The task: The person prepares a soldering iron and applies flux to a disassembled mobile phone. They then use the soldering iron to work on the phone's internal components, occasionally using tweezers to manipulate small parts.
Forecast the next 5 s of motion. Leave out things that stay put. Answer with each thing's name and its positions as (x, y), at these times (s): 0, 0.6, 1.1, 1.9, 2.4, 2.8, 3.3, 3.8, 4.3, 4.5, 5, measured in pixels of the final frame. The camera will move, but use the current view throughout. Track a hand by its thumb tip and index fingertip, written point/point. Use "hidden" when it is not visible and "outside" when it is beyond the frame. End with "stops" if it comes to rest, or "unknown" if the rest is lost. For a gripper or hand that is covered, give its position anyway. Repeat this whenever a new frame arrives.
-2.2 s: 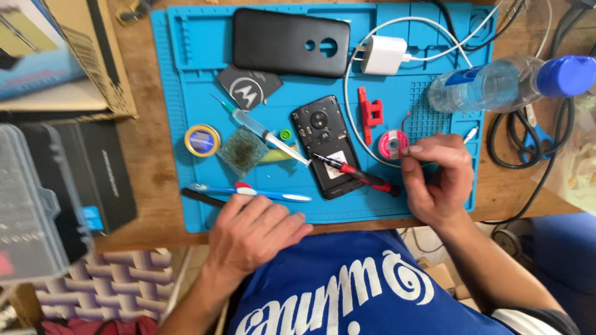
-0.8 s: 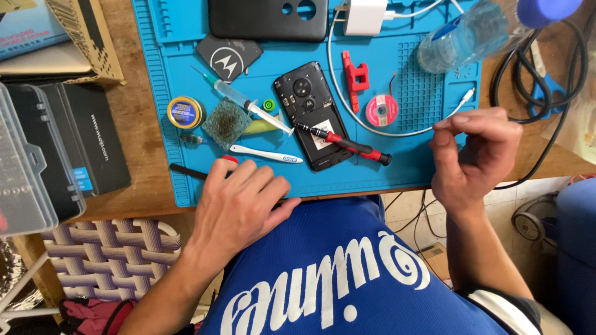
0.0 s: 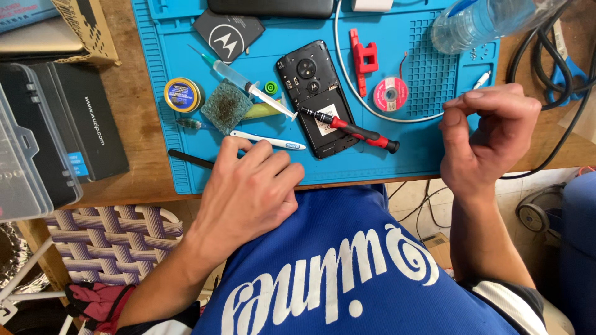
red and black screwdriver: (349, 128) (349, 128) (349, 128) (349, 128) (349, 128) (349, 128) (349, 128) (349, 128) (349, 128) (349, 128) (393, 137)
left hand: (280, 177)/(282, 186) (276, 248)/(270, 256) (162, 154)/(164, 142) (204, 122)/(193, 111) (195, 142)/(204, 137) (226, 173)/(226, 153) (312, 223)/(320, 200) (370, 197)/(355, 181) (338, 120)/(351, 113) (322, 119)/(332, 106) (278, 143)/(279, 132)
right hand: (455, 107)/(475, 103) (475, 104)/(499, 98) (475, 100)/(492, 96) (460, 98)/(474, 97) (442, 97)/(476, 90) (419, 129)/(445, 116) (370, 177)/(407, 172) (368, 165)/(402, 165) (407, 135)/(415, 130) (381, 152)/(395, 125) (421, 158)/(422, 128)

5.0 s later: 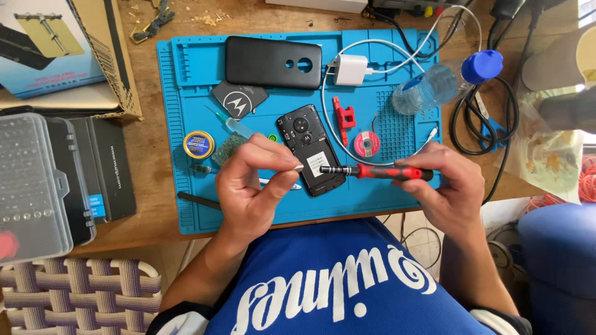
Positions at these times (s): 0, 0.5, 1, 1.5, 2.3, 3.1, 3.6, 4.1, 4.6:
red and black screwdriver: (374, 171) (366, 175) (362, 177) (411, 160) (401, 170) (401, 157) (383, 148) (380, 147) (383, 152)
clear syringe with teal needle: (243, 131) (243, 131) (243, 131) (243, 131) (243, 131) (243, 131) (243, 131) (243, 131) (246, 146)
left hand: (298, 170)/(297, 162) (309, 179)/(305, 169) (310, 179)/(302, 173) (351, 183)/(341, 163) (320, 212)/(328, 134) (314, 210)/(331, 134) (298, 176)/(289, 156) (252, 166)/(242, 142) (262, 154)/(261, 158)
right hand: (398, 183)/(396, 163) (394, 186)/(390, 165) (391, 186)/(389, 164) (447, 161)/(436, 144) (420, 174)/(426, 160) (422, 163)/(447, 147) (404, 162)/(443, 164) (398, 157)/(438, 162) (401, 160)/(442, 157)

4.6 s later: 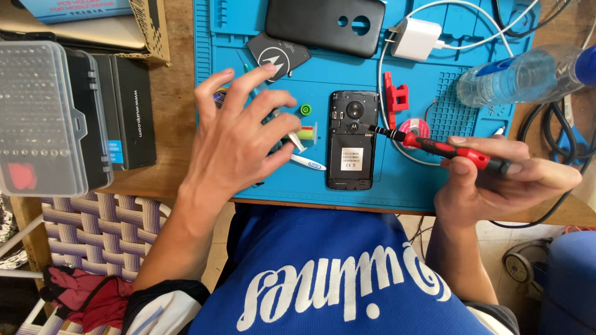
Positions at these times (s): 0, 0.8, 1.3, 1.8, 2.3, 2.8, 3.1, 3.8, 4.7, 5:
red and black screwdriver: (438, 149) (437, 152) (436, 153) (442, 156) (442, 159) (442, 159) (444, 162) (457, 166) (465, 167) (464, 170)
clear syringe with teal needle: (277, 114) (244, 71) stops
round gold tin with blue label: (222, 98) (224, 97) (210, 102) (215, 79) stops
dirty green square sponge: (259, 120) (259, 120) (259, 120) (259, 120) (242, 138) (199, 144) stops
yellow-green flux syringe barrel: (304, 134) (304, 134) (304, 134) (304, 134) (304, 134) (304, 134) (304, 134) (294, 126) (296, 104) (298, 103)
blue and white toothbrush: (296, 158) (296, 158) (296, 158) (296, 158) (296, 158) (296, 158) (281, 159) (258, 176) stops
left hand: (292, 127)/(291, 131) (242, 92)/(252, 105) (225, 102)/(206, 63) (255, 129)/(220, 114) (235, 147)/(226, 154) (247, 146)/(227, 152) (288, 163)/(269, 147) (303, 131)/(288, 112) (299, 109)/(289, 96) (301, 110)/(289, 95)
right hand: (461, 166)/(515, 171) (464, 160)/(516, 159) (464, 159)/(515, 159) (468, 161)/(517, 156) (471, 161)/(519, 156) (471, 161)/(516, 155) (473, 163)/(520, 157) (483, 166)/(528, 162) (488, 171)/(535, 169) (487, 171)/(534, 169)

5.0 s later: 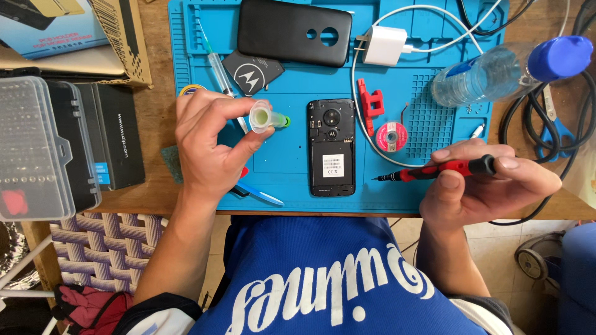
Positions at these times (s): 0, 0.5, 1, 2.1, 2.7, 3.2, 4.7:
yellow-green flux syringe barrel: (267, 117) (271, 124) (280, 120) (151, 130) (192, 146) (201, 148) (223, 149)
small green cap: (286, 121) (286, 121) hidden hidden hidden hidden (208, 165)
left hand: (270, 124)/(260, 110) (279, 133)/(270, 112) (283, 126)/(275, 111) (162, 141)/(183, 117) (192, 148)/(181, 137) (200, 149)/(189, 140) (225, 150)/(209, 155)

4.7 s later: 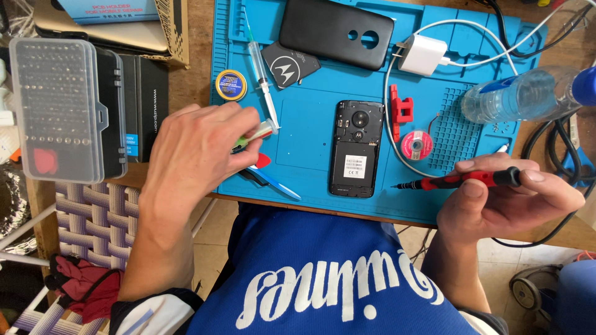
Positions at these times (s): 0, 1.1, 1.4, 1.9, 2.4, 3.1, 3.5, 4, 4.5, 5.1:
yellow-green flux syringe barrel: (255, 134) (230, 124) (230, 121) (230, 138) hidden hidden (229, 134) stops
small green cap: (237, 149) (201, 132) (207, 127) (214, 141) hidden hidden (216, 135) stops
left hand: (255, 137)/(240, 138) (222, 132)/(227, 119) (219, 123)/(231, 117) (225, 138)/(236, 135) (308, 120)/(284, 12) (310, 123)/(297, 62) (330, 222)/(322, 199) (299, 167)/(332, 140) (310, 167)/(336, 137) (347, 203)/(355, 125)

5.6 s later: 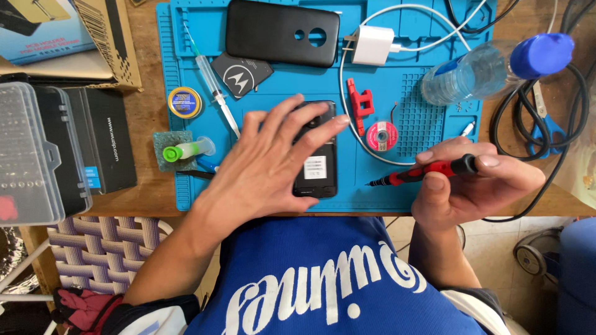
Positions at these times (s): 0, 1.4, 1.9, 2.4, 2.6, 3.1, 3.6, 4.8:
red and black screwdriver: (421, 173) (369, 207) (369, 217) (357, 208) (366, 209) (362, 210) (340, 229) (309, 220)
disassembled black phone: (316, 150) (300, 156) (304, 157) (302, 159) (304, 157) (304, 157) (304, 157) (300, 161)
left hand: (313, 207)/(340, 119) (304, 215)/(315, 133) (305, 198)/(312, 135) (302, 199)/(309, 134) (303, 198)/(309, 134) (303, 199)/(308, 136) (303, 198)/(308, 136) (301, 201)/(303, 141)
right hand: (438, 173)/(484, 168) (386, 218)/(422, 206) (379, 226)/(419, 220) (370, 210)/(401, 210) (380, 213)/(419, 212) (373, 217)/(409, 212) (341, 246)/(370, 252) (293, 249)/(321, 219)

